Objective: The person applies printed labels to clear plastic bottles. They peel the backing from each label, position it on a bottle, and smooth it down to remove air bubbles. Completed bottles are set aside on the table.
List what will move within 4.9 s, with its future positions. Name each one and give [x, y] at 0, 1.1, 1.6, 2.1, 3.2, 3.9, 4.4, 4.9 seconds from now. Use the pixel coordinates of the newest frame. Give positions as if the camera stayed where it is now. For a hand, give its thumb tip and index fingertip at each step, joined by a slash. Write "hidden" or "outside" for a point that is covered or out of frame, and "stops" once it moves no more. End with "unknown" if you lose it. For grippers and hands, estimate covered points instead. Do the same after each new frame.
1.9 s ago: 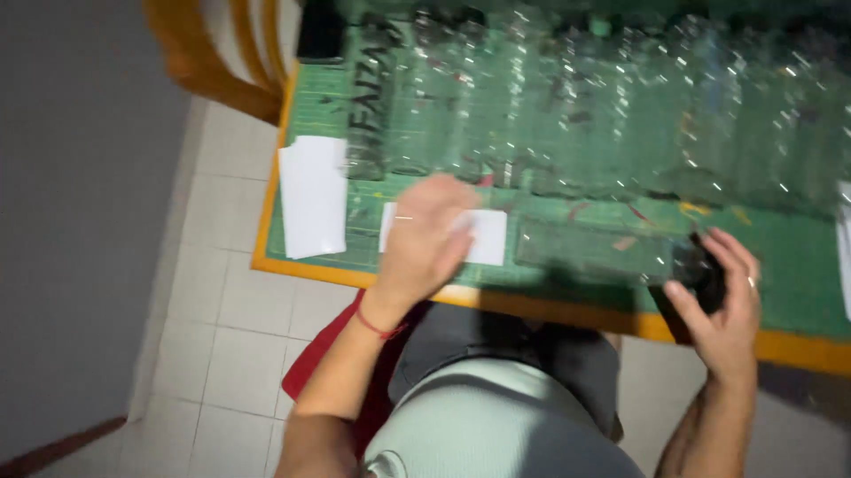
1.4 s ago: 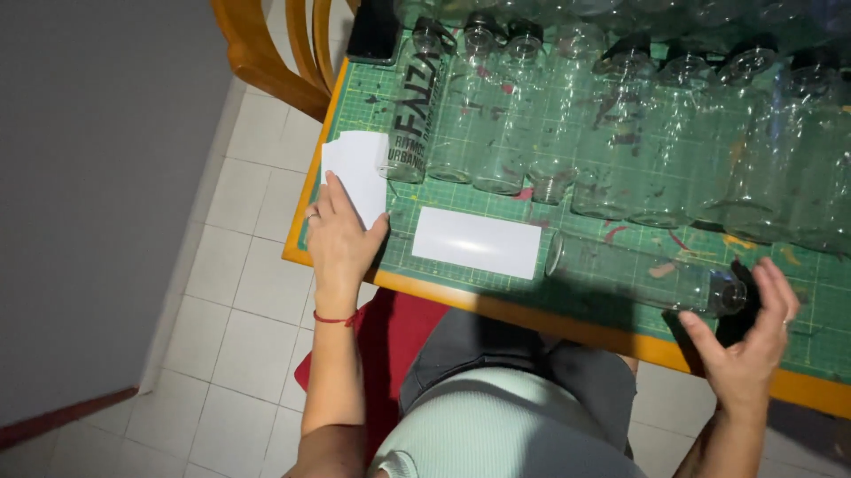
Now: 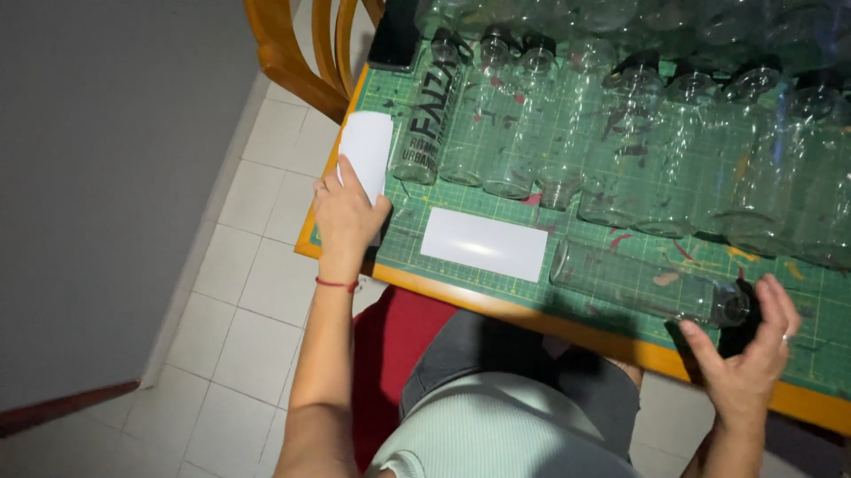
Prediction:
stack of white backing sheets: [364, 157] [365, 147] [382, 126] stops
clear FAIZA label with black print: hidden hidden hidden outside outside [773, 326] [815, 363] outside
left hand: [378, 196]/[338, 156] [349, 201]/[329, 143] [352, 182]/[346, 121] [541, 297]/[562, 241] [614, 328]/[641, 287] [679, 299]/[690, 281] [705, 382]/[750, 342] [723, 412]/[764, 364]
right hand: [688, 325]/[761, 284] [675, 323]/[753, 284] [675, 320]/[758, 281] [685, 338]/[780, 302] outside [731, 380]/[745, 357] [736, 354]/[757, 348] [761, 377]/[792, 373]

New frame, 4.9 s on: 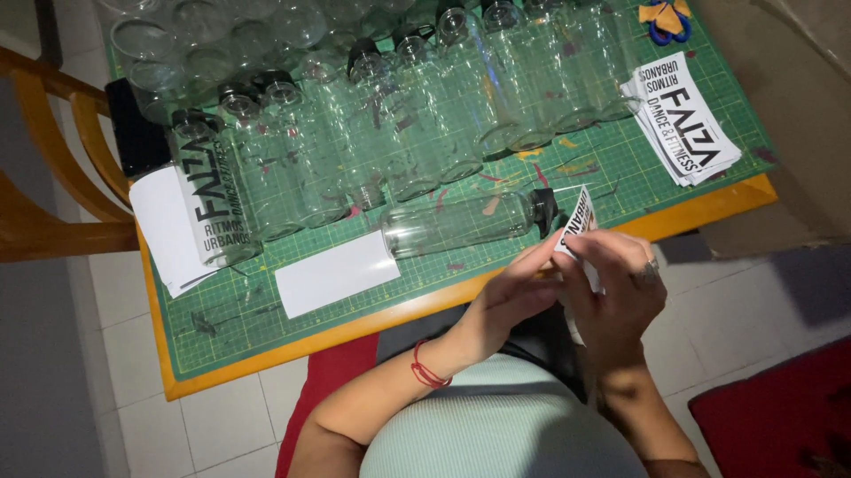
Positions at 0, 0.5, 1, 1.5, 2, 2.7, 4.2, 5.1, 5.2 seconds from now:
clear FAIZA label with black print: [577, 232] [579, 234] [565, 234] [555, 238] [547, 245] [613, 234] [441, 328] [453, 251] [446, 243]
white label backing sheet: hidden hidden hidden hidden [522, 248] [294, 286] stops
left hand: [554, 293]/[560, 237] [559, 298]/[564, 238] [555, 301]/[558, 240] [550, 286]/[554, 229] [488, 256]/[490, 251] [224, 305]/[224, 307] [418, 338]/[429, 336] [389, 247]/[385, 252] [387, 237]/[381, 244]
right hand: [553, 253]/[568, 236] [569, 253]/[577, 244] [565, 252]/[568, 242] [559, 236]/[561, 229] [595, 237]/[588, 248] [675, 217]/[652, 206] [487, 297]/[474, 292] [533, 232]/[543, 244] [527, 228]/[539, 235]

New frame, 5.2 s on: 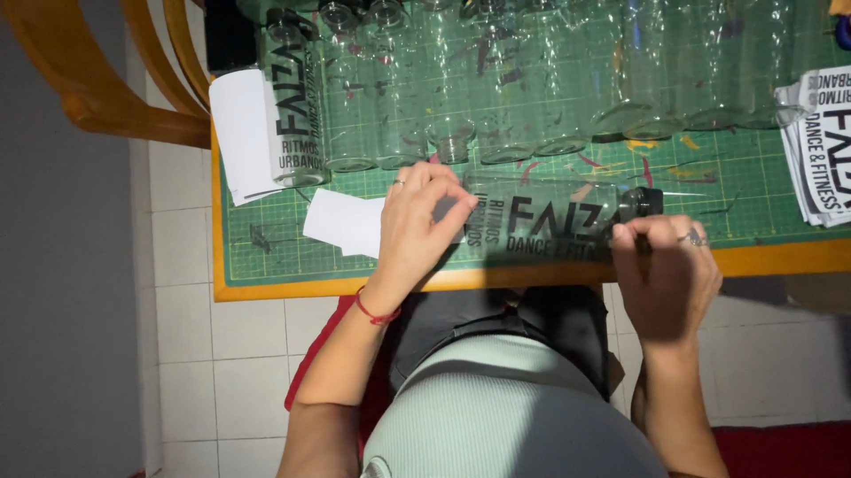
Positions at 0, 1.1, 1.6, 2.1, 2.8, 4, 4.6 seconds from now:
left hand: [472, 201]/[462, 207] [474, 197]/[463, 201] [474, 196]/[463, 199] [474, 197]/[462, 200] [476, 197]/[463, 200] [470, 209]/[469, 180] [466, 205]/[469, 177]
right hand: [624, 228]/[632, 239] [607, 213]/[624, 228] [604, 213]/[624, 228] [604, 215]/[624, 227] [606, 212]/[626, 230] [575, 224]/[601, 214] [547, 241]/[579, 196]

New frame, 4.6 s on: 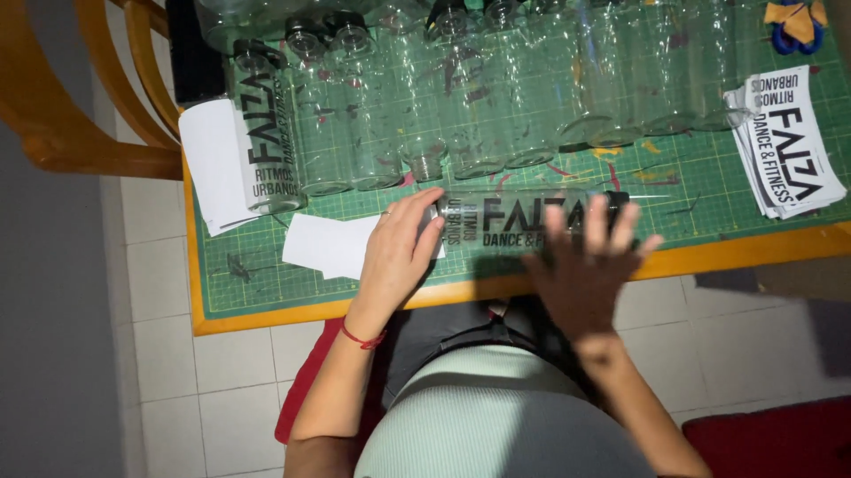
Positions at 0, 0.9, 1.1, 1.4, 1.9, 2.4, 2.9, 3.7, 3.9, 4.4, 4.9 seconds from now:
clear plastic bottle with black cap: [532, 219] [534, 215] [532, 214] [531, 219] [530, 215] [531, 210] [532, 210] [509, 239] [424, 227] [198, 170] [206, 154]
clear plastic bottle with black cap: [318, 110] [318, 110] [318, 110] [318, 110] [318, 110] [318, 110] [318, 110] [318, 110] [318, 110] [318, 110] [301, 100]
clear FAIZA label with black print: [520, 222] [520, 216] [520, 215] [509, 223] [519, 216] [520, 212] [519, 209] [497, 244] [389, 244] [204, 188] [210, 172]
left hand: [441, 221]/[443, 193] [471, 229]/[486, 205] [456, 221]/[465, 199] [470, 220]/[477, 201] [487, 221]/[488, 193] [491, 229]/[506, 194] [462, 246]/[480, 191] [423, 292]/[430, 237] [335, 312]/[319, 249] [224, 275]/[143, 244] [232, 253]/[166, 230]
right hand: [524, 250]/[551, 205] [528, 237]/[544, 193] [574, 232]/[593, 191] [504, 237]/[506, 201] [551, 215]/[560, 181] [532, 227]/[544, 174] [554, 247]/[554, 174] [549, 264]/[533, 192] [524, 224]/[517, 129] [336, 188]/[270, 181] [321, 180]/[283, 168]

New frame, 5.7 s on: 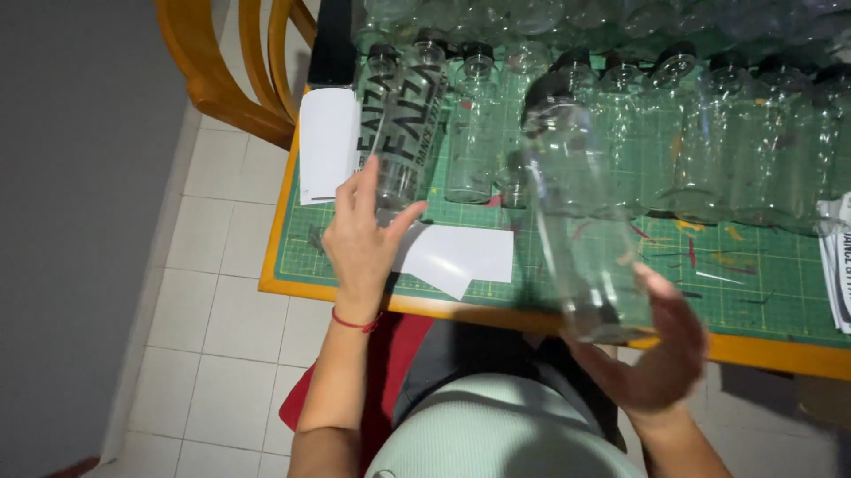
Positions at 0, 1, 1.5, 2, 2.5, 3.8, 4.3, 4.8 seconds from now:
clear plastic bottle with black cap: [582, 212] [806, 412] [602, 260] [630, 257] [641, 259] [615, 260] stops
clear FAIZA label with black print: [407, 137] [436, 137] stops
clear FAIZA label with black print: outside outside outside outside outside [695, 259] [687, 262] [682, 261]
left hand: [426, 205]/[370, 160] [419, 186]/[390, 157] [508, 268]/[505, 227] [566, 288]/[579, 252] [562, 281]/[576, 250] [624, 302]/[642, 256] [632, 310]/[647, 259] [631, 311]/[646, 260]
right hand: [575, 325]/[649, 293] [758, 412]/[822, 369] [503, 275]/[506, 241] [830, 266]/outside outside [641, 269]/[654, 265] [653, 272]/[654, 268] [654, 270]/[655, 269]

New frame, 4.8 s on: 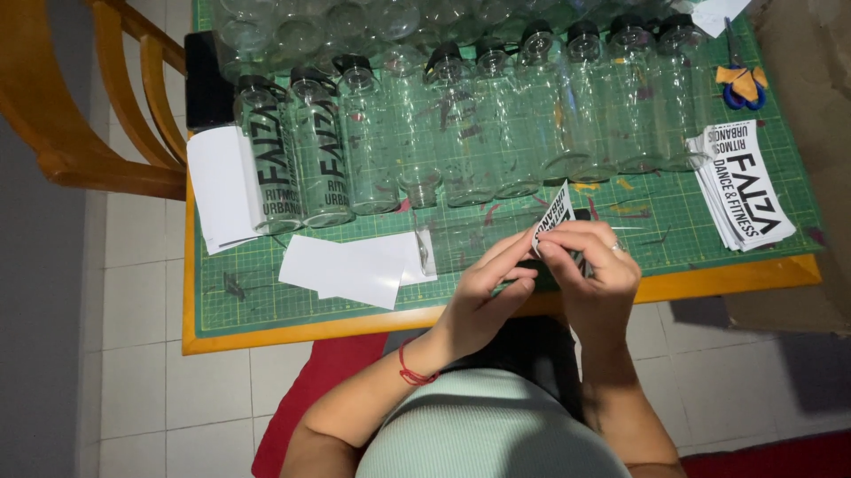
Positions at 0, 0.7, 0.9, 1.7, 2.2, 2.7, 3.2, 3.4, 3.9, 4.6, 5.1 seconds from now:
clear FAIZA label with black print: [557, 226] [560, 227] [561, 227] [557, 226] [553, 229] [554, 229] [553, 229] [552, 230] [548, 248] [534, 259] [609, 261]
white label backing sheet: hidden hidden hidden hidden hidden hidden hidden hidden hidden [333, 260] [311, 267]
left hand: [532, 281]/[534, 231] [535, 281]/[540, 231] [535, 282]/[539, 231] [533, 287]/[537, 230] [533, 288]/[538, 232] [540, 293]/[541, 232] [537, 293]/[540, 232] [537, 293]/[540, 232] [526, 290]/[530, 262] [238, 276]/[248, 279] [242, 288]/[231, 290]
right hand: [540, 239]/[542, 237] [534, 243]/[542, 240] [533, 244]/[543, 241] [534, 245]/[543, 240] [532, 245]/[543, 243] [538, 248]/[545, 243] [542, 246]/[546, 243] [545, 245]/[547, 243] [531, 267]/[538, 266] [645, 254]/[628, 224] [673, 269]/[658, 261]

